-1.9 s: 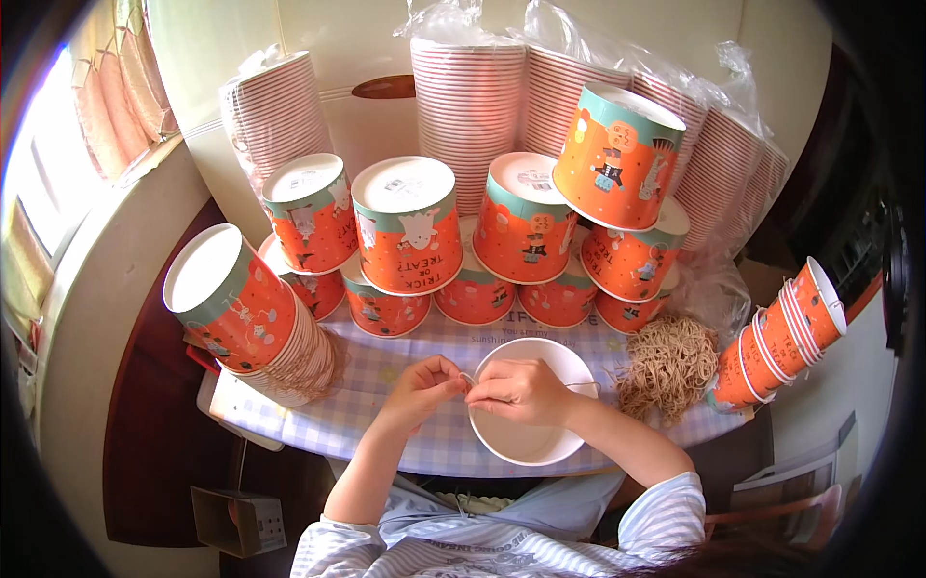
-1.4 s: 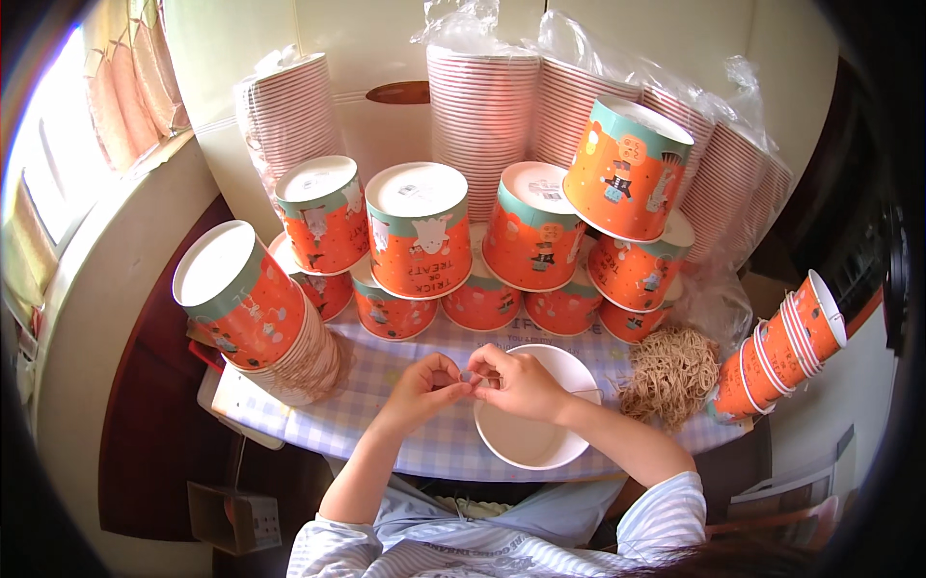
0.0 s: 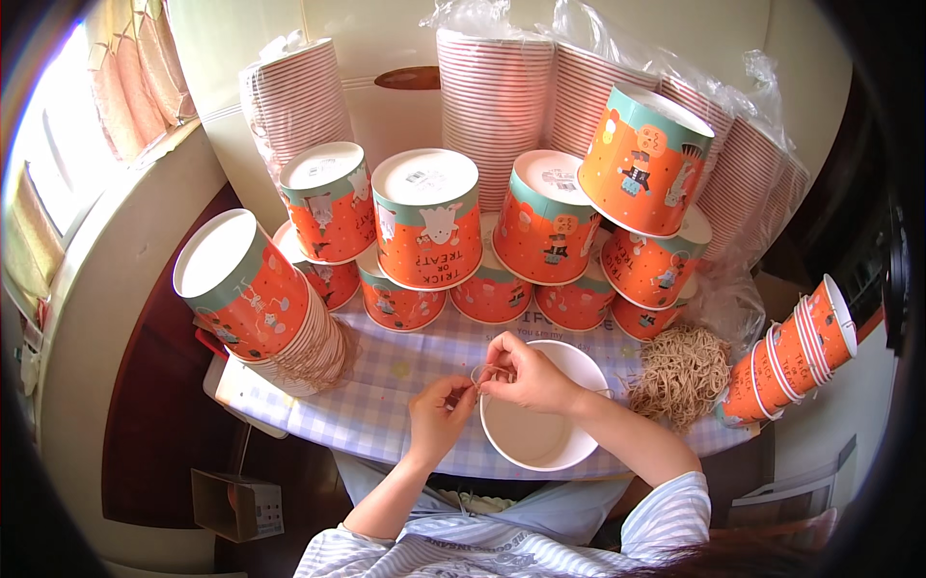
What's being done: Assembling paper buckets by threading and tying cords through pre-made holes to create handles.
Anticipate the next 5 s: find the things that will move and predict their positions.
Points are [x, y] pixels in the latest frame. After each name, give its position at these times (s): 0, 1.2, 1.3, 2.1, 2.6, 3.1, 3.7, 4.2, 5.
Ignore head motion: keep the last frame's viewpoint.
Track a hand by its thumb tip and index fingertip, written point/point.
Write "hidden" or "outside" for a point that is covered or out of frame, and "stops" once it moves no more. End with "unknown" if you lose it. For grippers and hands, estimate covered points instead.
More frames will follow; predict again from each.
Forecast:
tan twine cord: [489, 376] [489, 375] [489, 375] [483, 382] [483, 386] [478, 394] [481, 394] [484, 383] [483, 385]
right hand: [481, 386]/[490, 363] [484, 386]/[490, 366] [484, 386]/[490, 366] [482, 387]/[490, 369] [485, 388]/[486, 367] [483, 399]/[483, 391] [482, 398]/[481, 393] [486, 382]/[488, 379] [486, 381]/[487, 382]

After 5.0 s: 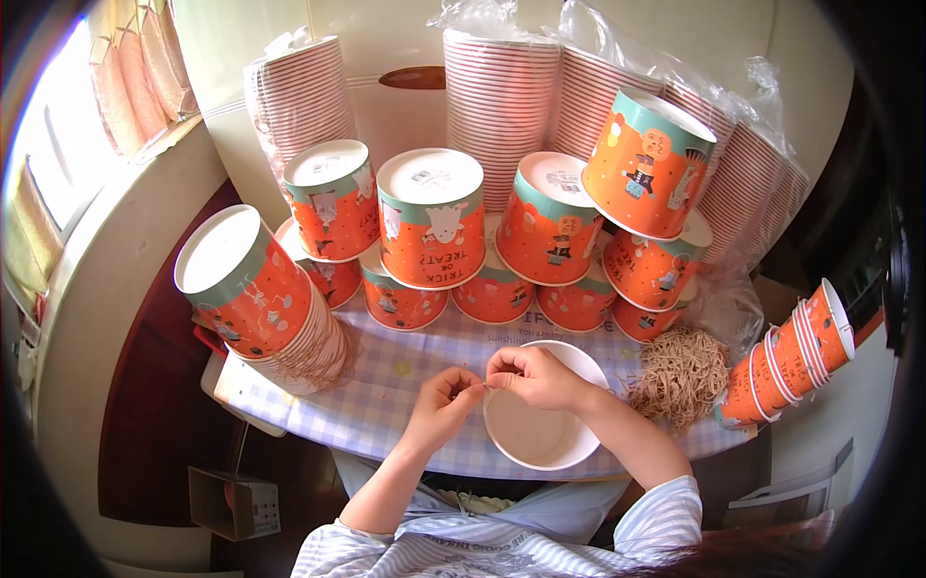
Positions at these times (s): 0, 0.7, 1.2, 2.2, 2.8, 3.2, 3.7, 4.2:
orange Halloween paper bucket: [546, 412] [546, 412] [546, 412] [580, 408] [578, 411] [579, 406] [550, 378] [549, 379]
tan twine cord: [486, 384] [486, 385] [484, 381] [599, 425] [597, 449] [599, 444] [596, 416] [588, 431]
left hand: [481, 385]/[481, 389] [477, 378]/[476, 379] [479, 377]/[477, 378] [510, 458]/[512, 451] [523, 479]/[526, 476] [525, 466]/[528, 467] [531, 454]/[536, 455] [532, 463]/[533, 460]
right hand: [489, 381]/[490, 382] [493, 385]/[495, 385] [494, 385]/[494, 384] [535, 484]/[532, 486] [534, 487]/[536, 493] [539, 488]/[543, 493] [550, 463]/[552, 453] [541, 468]/[544, 466]

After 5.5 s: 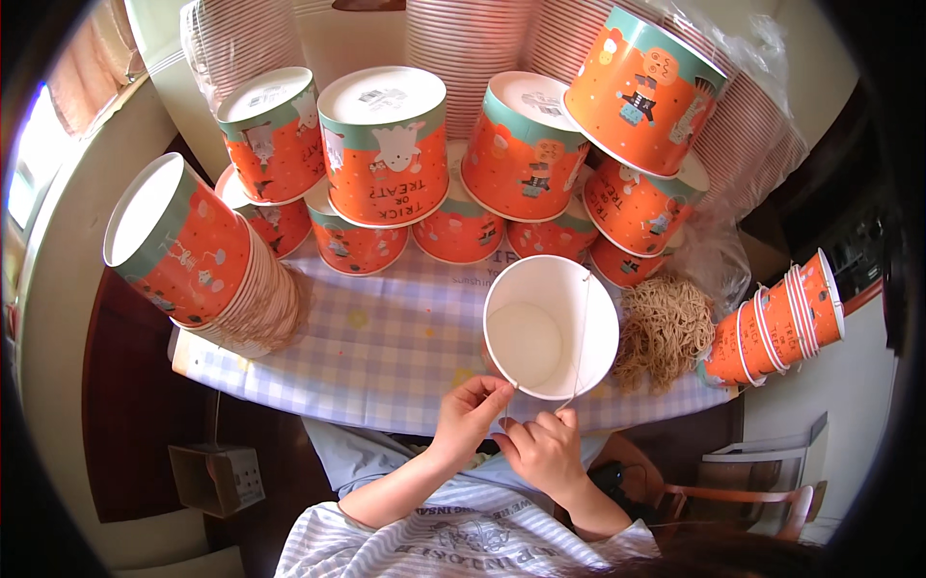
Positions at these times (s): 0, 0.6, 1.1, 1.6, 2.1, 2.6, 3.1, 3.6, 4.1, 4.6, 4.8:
orange Halloween paper bucket: [550, 328] [549, 328] [549, 327] [554, 318] [519, 371] [202, 420] [116, 211] [165, 219] [172, 238] stops
tan twine cord: [574, 390] [577, 392] [569, 390] [584, 386] [575, 364] [209, 257] hidden hidden hidden hidden hidden
left hand: [506, 387]/[507, 386] [513, 388]/[513, 385] [512, 382]/[509, 379] [498, 359]/[487, 364] [448, 359]/[463, 324] [149, 358]/[172, 352] [123, 234]/[132, 231] [151, 246]/[162, 245] [150, 271]/[168, 249] [153, 274]/[177, 256] [153, 274]/[178, 257]
right hand: [505, 435]/[507, 429] [507, 424]/[516, 431] [509, 431]/[514, 436] [518, 416]/[533, 418] [561, 395]/[563, 392] [300, 232]/[295, 239] [176, 192]/[212, 128] [223, 241]/[239, 199] [236, 260]/[243, 207] [238, 263]/[251, 212] [239, 262]/[253, 209]

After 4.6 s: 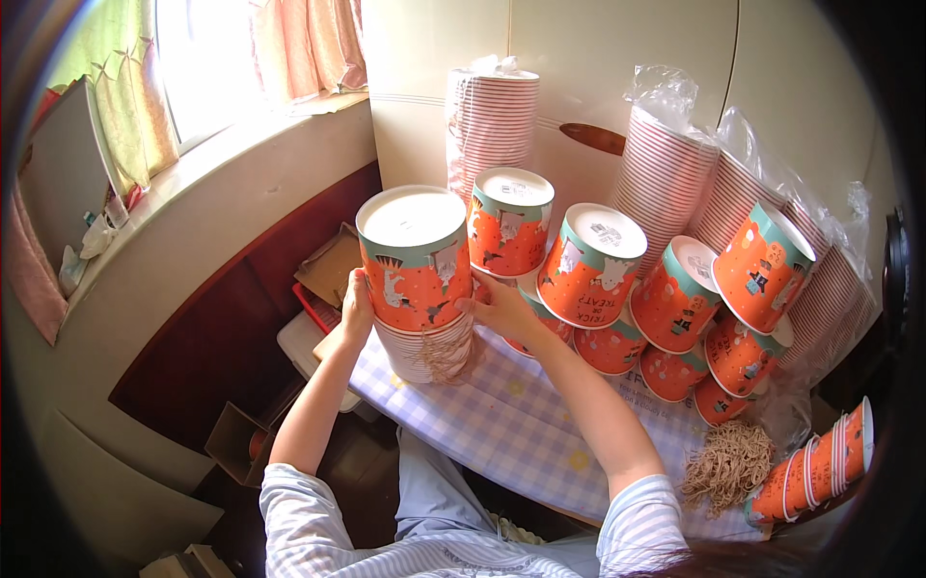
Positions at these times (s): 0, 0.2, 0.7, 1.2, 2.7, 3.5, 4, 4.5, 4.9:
orange Halloween paper bucket: [511, 221] [511, 221] [511, 221] [518, 218] [590, 432] [599, 433] [599, 433] [598, 430] [585, 424]
left hand: [353, 270]/[376, 268] [352, 270]/[375, 269] [358, 273]/[364, 268] [529, 232]/[533, 211] [561, 423]/[546, 427] [564, 451]/[549, 454] [561, 447]/[548, 449] [554, 439]/[543, 434] [593, 494]/[603, 481]
right hand: [454, 303]/[468, 270] [454, 303]/[468, 268] [487, 307]/[490, 294] [516, 472]/[520, 453] [628, 471]/[634, 466] [645, 469]/[649, 467] [636, 476]/[639, 476] [631, 478]/[631, 478] [609, 485]/[607, 482]

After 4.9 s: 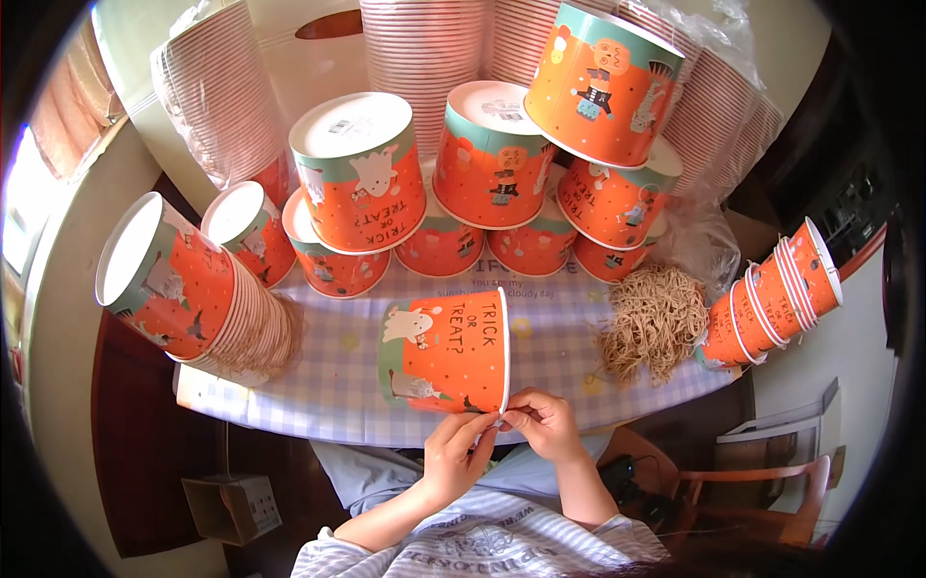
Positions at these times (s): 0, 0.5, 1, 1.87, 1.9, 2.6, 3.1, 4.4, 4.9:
orange Halloween paper bucket: [446, 351] [472, 342] [483, 345] [495, 328] [496, 328] [519, 328] [517, 323] [475, 316] [493, 332]
left hand: [491, 431]/[493, 415] [490, 426]/[491, 415] [490, 426]/[488, 417] [479, 409]/[485, 382] [482, 406]/[493, 375] [535, 379]/[559, 304] [538, 372]/[559, 295] [460, 328]/[430, 262] [428, 368]/[414, 327]
right hand: [504, 414]/[501, 410] [499, 418]/[499, 413] [500, 419]/[497, 415] [489, 406]/[499, 395] [492, 407]/[502, 396] [538, 393]/[548, 393] [540, 392]/[546, 385] [550, 330]/[548, 311] [507, 403]/[501, 394]

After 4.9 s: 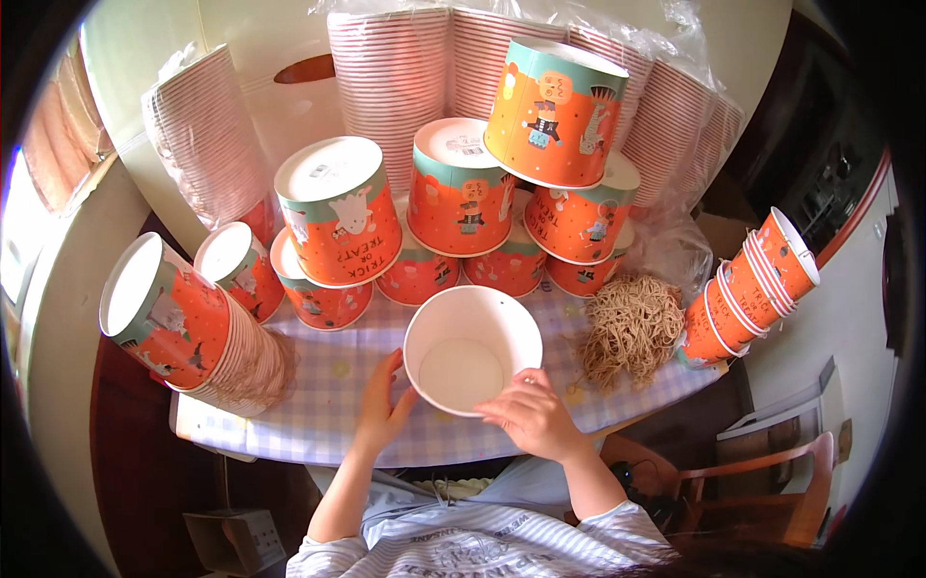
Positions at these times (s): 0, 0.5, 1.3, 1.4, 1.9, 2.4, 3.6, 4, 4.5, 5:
orange Halloween paper bucket: [472, 351] [475, 355] [470, 352] [468, 350] [483, 407] [488, 367] [468, 366] [432, 343] [422, 345] [413, 338]
left hand: [415, 389]/[399, 352] [459, 425]/[464, 409] [475, 422]/[473, 415] [473, 418]/[469, 410] [449, 395]/[451, 391] [454, 425]/[465, 421] [435, 429]/[437, 426] [447, 409]/[453, 404] [462, 400]/[460, 395] [452, 397]/[450, 393]
right hand: [490, 415]/[482, 406] [492, 424]/[495, 411] [495, 414]/[496, 407] [499, 406]/[498, 398] [530, 381]/[525, 376] [535, 403]/[541, 407] [553, 367]/[549, 352] [599, 344]/[596, 339] [583, 347]/[584, 345] [503, 392]/[502, 385]

